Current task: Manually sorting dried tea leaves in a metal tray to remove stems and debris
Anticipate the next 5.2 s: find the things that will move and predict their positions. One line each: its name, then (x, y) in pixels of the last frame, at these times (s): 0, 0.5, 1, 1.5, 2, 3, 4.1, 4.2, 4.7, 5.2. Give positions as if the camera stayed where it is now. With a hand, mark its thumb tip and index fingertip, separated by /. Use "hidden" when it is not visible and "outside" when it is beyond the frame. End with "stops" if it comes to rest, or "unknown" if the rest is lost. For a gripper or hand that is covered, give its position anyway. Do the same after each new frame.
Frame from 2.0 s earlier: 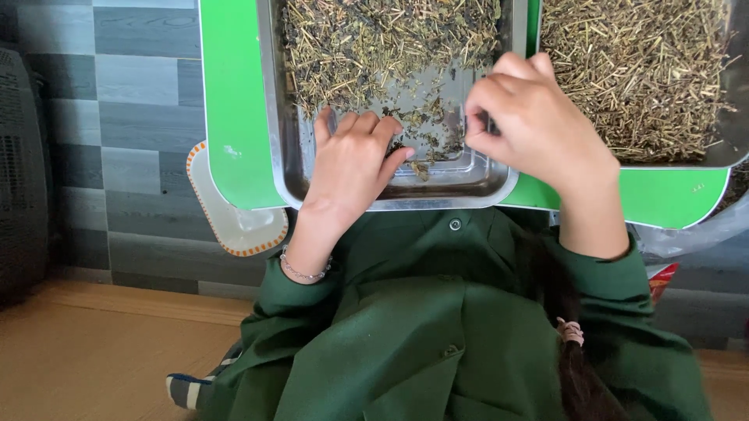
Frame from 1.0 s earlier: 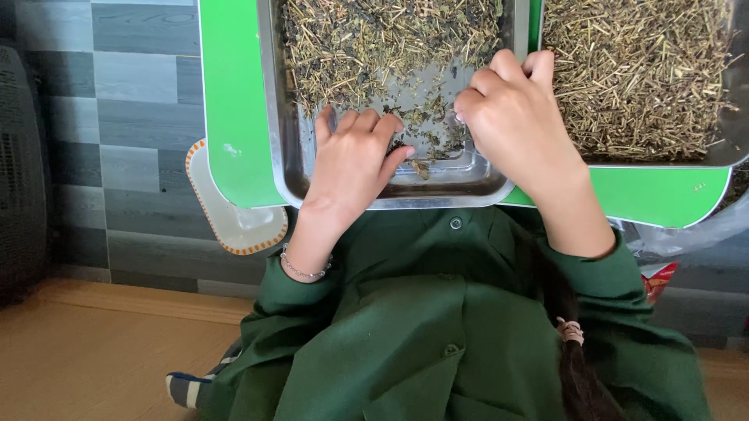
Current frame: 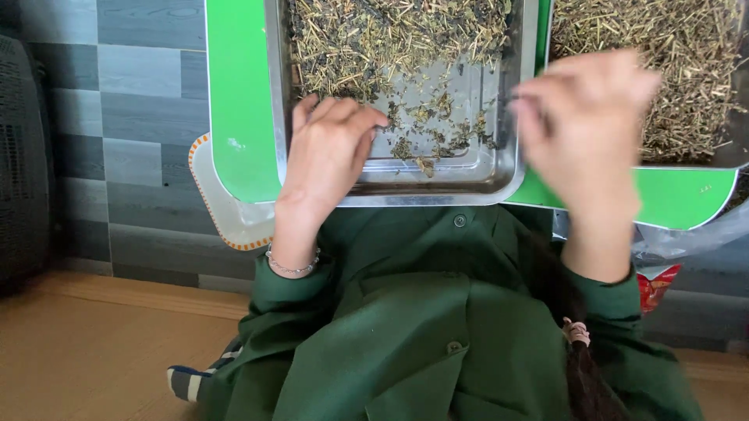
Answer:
small dried tea stem: hidden hidden hidden hidden hidden hidden (443, 157) (450, 152) (491, 140) hidden
left hand: (370, 132)/(386, 121) (378, 136)/(398, 126) (399, 136)/(400, 124) (399, 141)/(397, 142) (372, 129)/(369, 121) (368, 142)/(400, 131) (382, 142)/(407, 138) (380, 142)/(405, 136) (390, 146)/(416, 141) (382, 146)/(420, 139)
right hand: (518, 96)/(521, 93) (448, 106)/(449, 106) (445, 113)/(452, 118) (459, 102)/(450, 96) (456, 106)/(451, 104) (450, 150)/(449, 143) (480, 154)/(467, 159) (479, 148)/(469, 156) (498, 136)/(500, 135) (582, 99)/(588, 97)

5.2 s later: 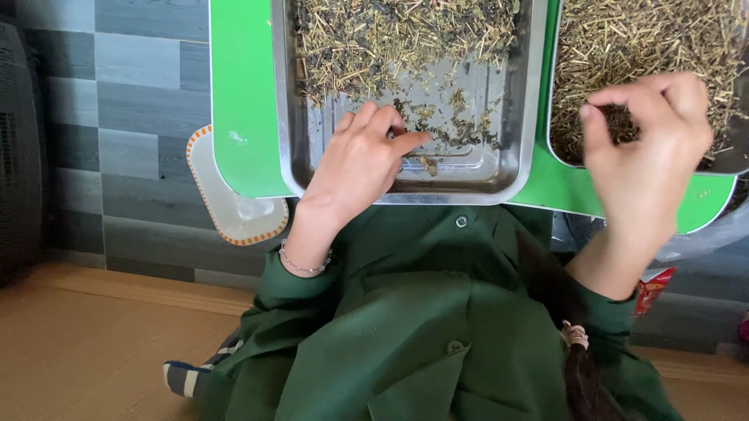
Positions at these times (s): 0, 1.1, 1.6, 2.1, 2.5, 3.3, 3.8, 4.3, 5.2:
small dried tea stem: hidden hidden (464, 104) (593, 89) hidden hidden hidden hidden hidden
left hand: (386, 142)/(424, 135) (381, 133)/(390, 123) (387, 136)/(390, 126) (388, 137)/(390, 127) (391, 139)/(393, 127) (388, 138)/(392, 128) (381, 135)/(400, 112) (394, 137)/(408, 120) (390, 147)/(425, 136)
right hand: (587, 100)/(595, 98) (501, 101)/(477, 95) (498, 89)/(483, 103) (596, 93)/(600, 86) (471, 117)/(474, 109) (481, 103)/(485, 113) (487, 102)/(491, 105) (511, 95)/(505, 91) (472, 120)/(472, 123)

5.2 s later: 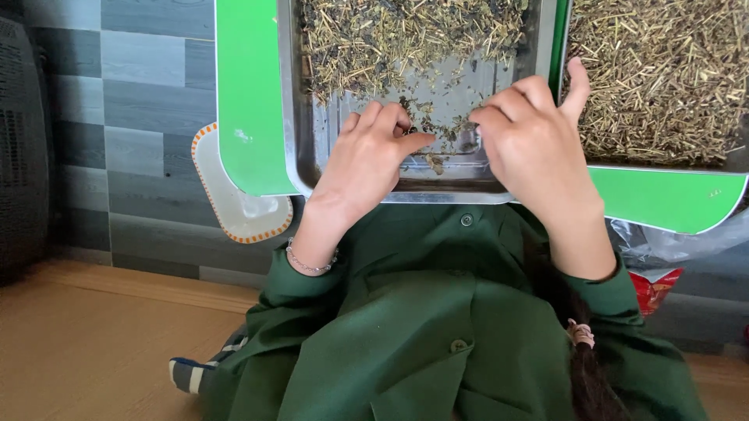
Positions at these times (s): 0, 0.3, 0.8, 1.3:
small dried tea stem: hidden (461, 122) (502, 112) hidden
left hand: (395, 146)/(430, 135) (373, 132)/(412, 117) (358, 124)/(371, 95) (374, 114)/(350, 51)
right hand: (478, 119)/(478, 121) (478, 121)/(470, 120) (511, 117)/(507, 106) (643, 128)/(648, 111)

